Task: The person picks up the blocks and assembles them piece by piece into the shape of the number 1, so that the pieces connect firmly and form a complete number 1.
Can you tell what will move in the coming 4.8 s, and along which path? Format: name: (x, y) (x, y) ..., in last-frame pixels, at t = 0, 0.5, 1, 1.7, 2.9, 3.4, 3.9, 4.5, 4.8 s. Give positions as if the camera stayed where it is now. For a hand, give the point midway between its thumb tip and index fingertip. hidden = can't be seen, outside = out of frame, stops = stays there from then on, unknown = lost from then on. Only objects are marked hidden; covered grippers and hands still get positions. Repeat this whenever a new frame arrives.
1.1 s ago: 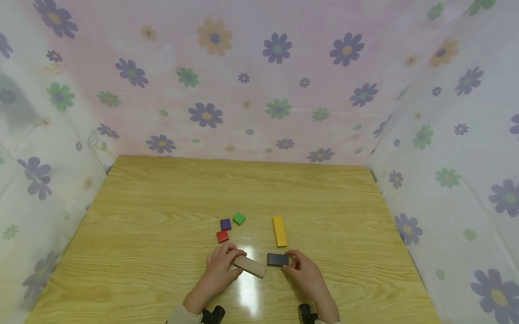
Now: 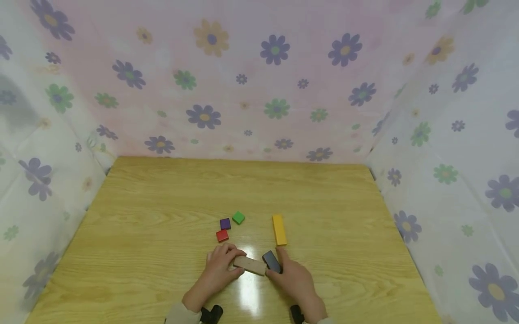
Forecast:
long natural wood block: (251, 265) (251, 265) (249, 264) (251, 254) stops
black rectangular block: (272, 262) (271, 259) (272, 258) (281, 250) (268, 232) (264, 235) (262, 237) (261, 237) (259, 239)
right hand: (276, 259) (275, 257) (273, 255) (284, 247) (270, 229) (267, 232) (265, 234) stops

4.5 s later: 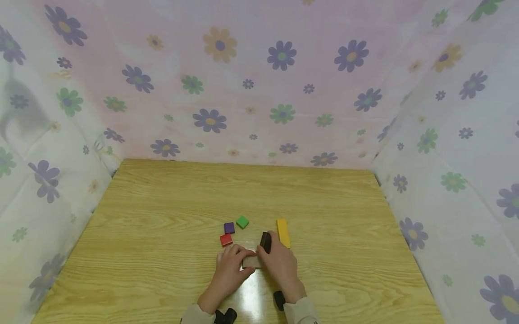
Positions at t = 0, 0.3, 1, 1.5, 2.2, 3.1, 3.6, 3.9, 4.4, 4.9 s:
right hand: (269, 240) (267, 242) (266, 242) (270, 241) (268, 242) (269, 243) (269, 244) (269, 244) (271, 243) (287, 239)

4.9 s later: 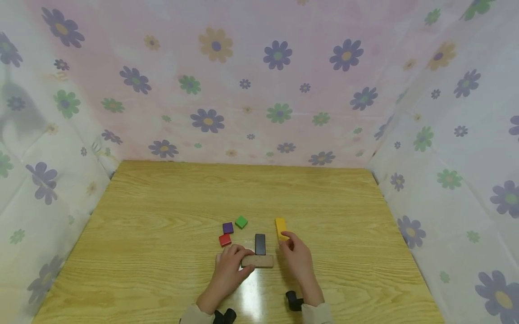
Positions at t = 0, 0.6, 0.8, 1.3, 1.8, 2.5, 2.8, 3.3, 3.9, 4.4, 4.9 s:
long yellow block: (281, 229) (281, 229) (281, 229) (281, 228) (279, 217) (283, 216) (283, 218) (281, 216) (275, 218) (271, 216) (263, 213)
right hand: (285, 238) (295, 237) (291, 235) (287, 227) (286, 215) (290, 214) (290, 214) (286, 212) (280, 213) (276, 211) (269, 209)

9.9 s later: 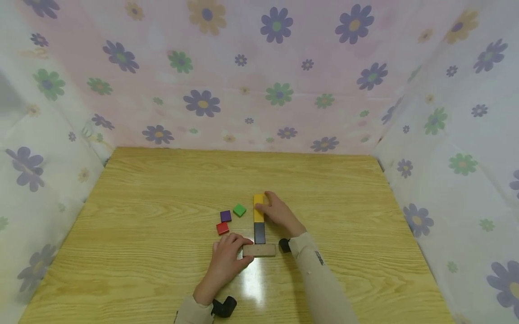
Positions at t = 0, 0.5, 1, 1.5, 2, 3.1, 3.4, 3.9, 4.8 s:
right hand: (265, 198) (274, 205) (279, 215) (281, 223) (278, 225) (275, 226) (269, 217) (251, 211) (238, 211)

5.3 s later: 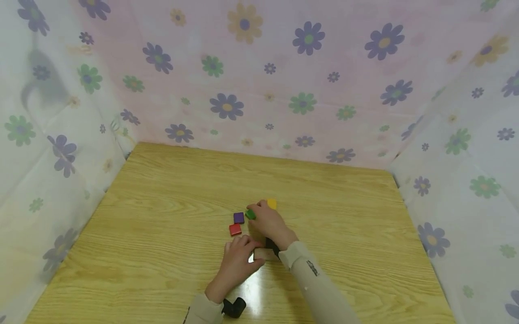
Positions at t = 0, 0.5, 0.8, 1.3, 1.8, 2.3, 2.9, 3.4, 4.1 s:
small green square block: (251, 215) (249, 217) (248, 217) (260, 200) (278, 192) (282, 191) (275, 191) stops
right hand: (253, 215) (253, 219) (253, 219) (261, 200) (279, 192) (286, 191) (276, 192) stops

